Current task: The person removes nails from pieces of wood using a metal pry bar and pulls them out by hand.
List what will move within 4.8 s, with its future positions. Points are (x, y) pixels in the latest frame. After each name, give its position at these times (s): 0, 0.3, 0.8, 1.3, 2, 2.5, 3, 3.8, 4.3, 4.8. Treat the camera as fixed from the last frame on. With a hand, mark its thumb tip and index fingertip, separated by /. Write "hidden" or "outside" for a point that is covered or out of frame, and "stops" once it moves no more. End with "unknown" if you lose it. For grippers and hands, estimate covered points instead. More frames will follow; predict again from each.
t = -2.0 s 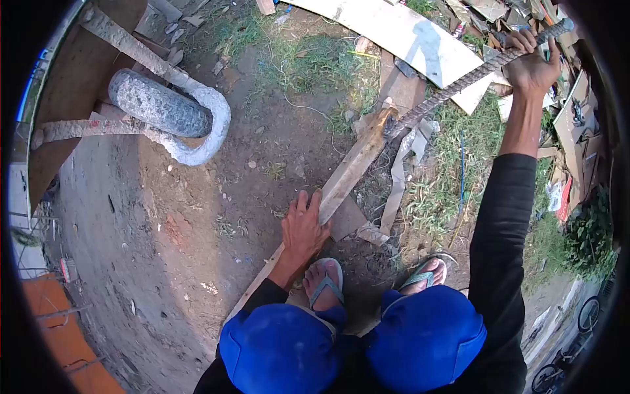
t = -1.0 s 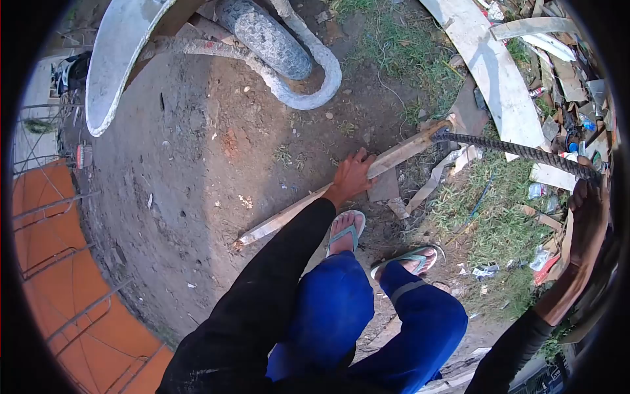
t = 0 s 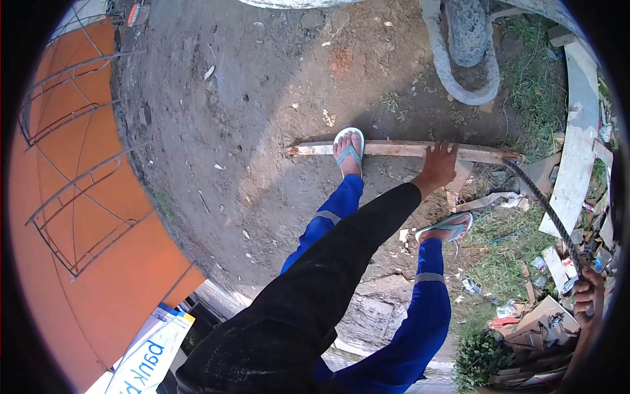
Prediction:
ribbed metal pry bar: (553, 215) (547, 216) (525, 212) (472, 188) hidden hidden (405, 188) (413, 162) (430, 172) (422, 150)
long pale wooden beam: (406, 149) (407, 154) (407, 154) (407, 154) (491, 151) (436, 134) (459, 133) (403, 143) (456, 150) (436, 145)
left hand: (453, 173)/(455, 143) (414, 222)/(412, 194) (549, 210)/(536, 227) (478, 204)/(464, 211) (525, 174)/(525, 149) (516, 164)/(515, 159) (512, 173)/(512, 169) (508, 178)/(508, 170) (512, 177)/(511, 170) (508, 159)/(505, 150)
right hand: (589, 272)/(584, 269) (582, 269)/(579, 269) (535, 248)/(530, 248) (446, 202)/(441, 205) (453, 207)/(451, 207) (469, 219)/(470, 222) (380, 208)/(393, 208) (388, 187)/(382, 190) (399, 206)/(384, 205) (390, 178)/(385, 181)

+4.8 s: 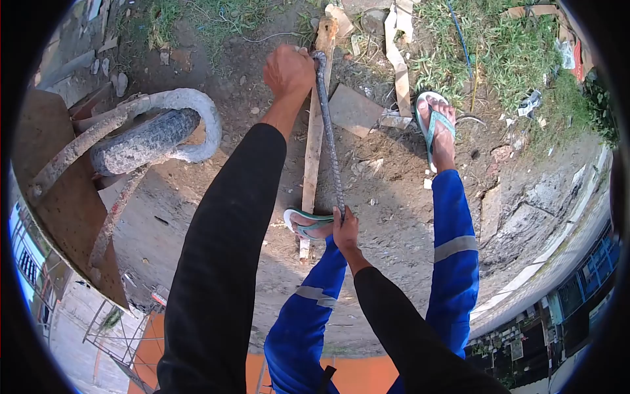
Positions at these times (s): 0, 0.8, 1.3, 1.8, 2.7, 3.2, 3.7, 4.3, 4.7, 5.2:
ribbed metal pry bar: (330, 138) (507, 72) (510, 32) stops
long pale wooden beam: (315, 138) (315, 138) (313, 114) (317, 97) hidden hidden hidden hidden hidden hidden
bunch of rusty nails: hidden hidden hidden hidden hidden hidden hidden outside (367, 29) (359, 36)
left hand: (305, 49)/(295, 53) (374, 251)/(374, 258) (347, 98)/(314, 86) (333, 77)/(296, 59) unknown
right hand: (334, 205)/(342, 206) (546, 163)/(547, 170) (557, 136)/(556, 131) (516, 148)/(515, 139) unknown

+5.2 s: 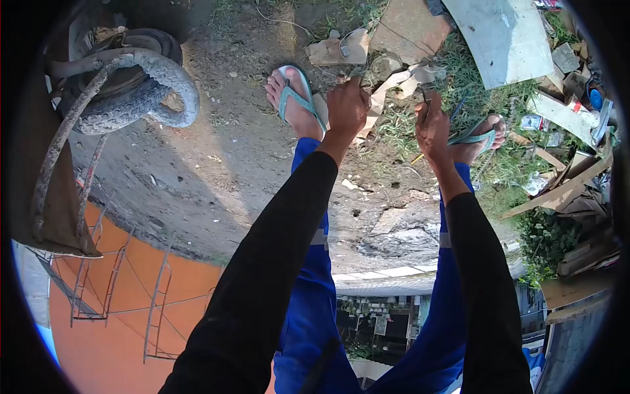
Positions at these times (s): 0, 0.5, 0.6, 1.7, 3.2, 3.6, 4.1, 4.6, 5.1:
ribbed metal pry bar: (500, 138) (500, 138) (500, 138) (500, 138) (500, 138) (500, 138) (498, 132) (492, 130) (519, 178)
bunch of rusty nails: (360, 83) (383, 75) (385, 74) (394, 78) (512, 129) (518, 118) (461, 174) (488, 237) (505, 304)
left hand: (365, 89)/(361, 84) (378, 91)/(377, 72) (386, 82)/(382, 67) (400, 78)/(393, 70) (507, 76)/(529, 106) (515, 76)/(532, 106) (472, 131)/(455, 172) (457, 314)/(431, 338) (468, 358)/(453, 372)
right hand: (419, 106)/(425, 99) (424, 136)/(428, 121) (429, 138)/(433, 128) (412, 99)/(420, 100) (510, 158)/(519, 139) (535, 171)/(538, 160) (500, 155)/(508, 154) (500, 160)/(505, 155) (517, 209)/(516, 210)

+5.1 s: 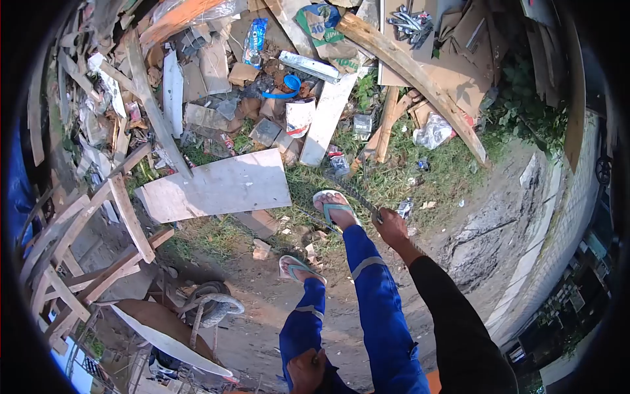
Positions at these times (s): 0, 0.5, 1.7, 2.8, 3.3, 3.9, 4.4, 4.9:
ribbed metal pry bar: (360, 198) (420, 257) (470, 282) (532, 200) (533, 195) (492, 223) (492, 223) (477, 283)
short weathered wooden block: hidden hidden outside outside (170, 92) (246, 199) stops
thin wooden slat: hidden hidden hidden outside (175, 35) (277, 211) stops
bunch of rusty nails: (279, 312) (281, 339) hidden hidden hidden hidden hidden hidden
left hand: (321, 350)/(316, 361) (295, 334)/(291, 336) outside unknown
right hand: (374, 217)/(382, 214) (425, 286)/(426, 292) (481, 279)/(481, 286) (538, 232)/(537, 246) (536, 221)/(538, 233) (502, 255)/(511, 249) (498, 252)/(504, 247) (486, 254)/(476, 259)

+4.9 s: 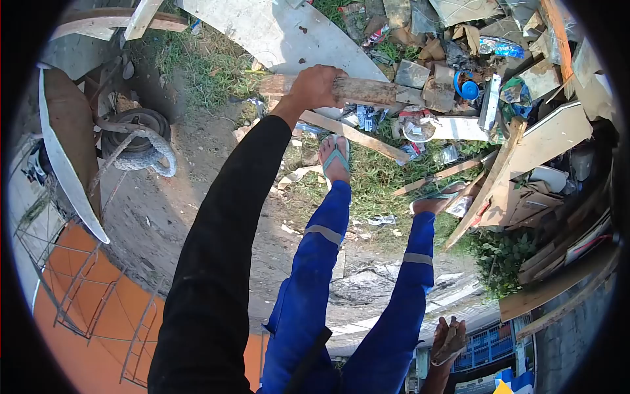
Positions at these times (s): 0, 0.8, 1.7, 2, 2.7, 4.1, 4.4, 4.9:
ribbed metal pry bar: (451, 335) (464, 332) (279, 307) (278, 273) (269, 266) outside (318, 278) (395, 326)
short weathered wooden block: (337, 90) (245, 143) (239, 168) (240, 164) (238, 152) (247, 144) (243, 148) (237, 149)
left hand: (335, 102)/(344, 74) (254, 163)/(226, 125) (255, 187)/(239, 163) (260, 189)/(244, 163) (263, 167)/(244, 137) (273, 162)/(251, 130) (269, 169)/(247, 136) (241, 161)/(220, 128)
right hand: (466, 323)/(454, 319) (448, 362)/(471, 333) (289, 362)/(295, 346) (284, 366)/(304, 349) (279, 317)/(279, 293) (266, 379)/(285, 376) (309, 337)/(326, 314) (352, 328)/(362, 325)

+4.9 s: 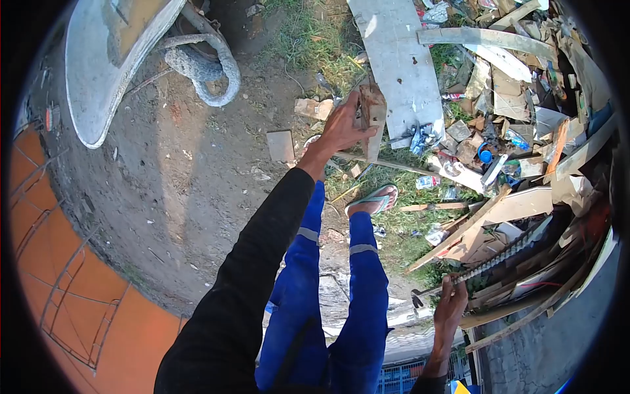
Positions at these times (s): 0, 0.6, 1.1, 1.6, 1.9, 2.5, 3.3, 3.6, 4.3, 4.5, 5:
ribbed metal pry bar: (482, 267) (393, 267) (354, 203) (324, 183) (306, 179) (309, 168) (308, 167) (310, 173) (314, 184) (330, 184) (320, 182)
short weathered wooden block: (373, 120) (343, 148) (334, 145) (336, 136) stops
left hand: (376, 131)/(361, 94) (348, 145)/(333, 126) (332, 143)/(322, 134) (338, 151)/(336, 148) (323, 151)/(324, 143) (320, 160)/(321, 147) (319, 158)/(318, 146) (322, 158)/(322, 149) (331, 156)/(335, 162) (344, 153)/(344, 160) (332, 150)/(339, 159)
right hand: (449, 277)/(447, 279) (400, 259)/(395, 249) (352, 192)/(351, 189) (314, 172)/(325, 154) (299, 176)/(313, 158) (294, 179)/(312, 169) (292, 181)/(310, 172) (298, 189)/(311, 177) (294, 222)/(309, 211) (312, 215)/(327, 203) (298, 220)/(317, 199)

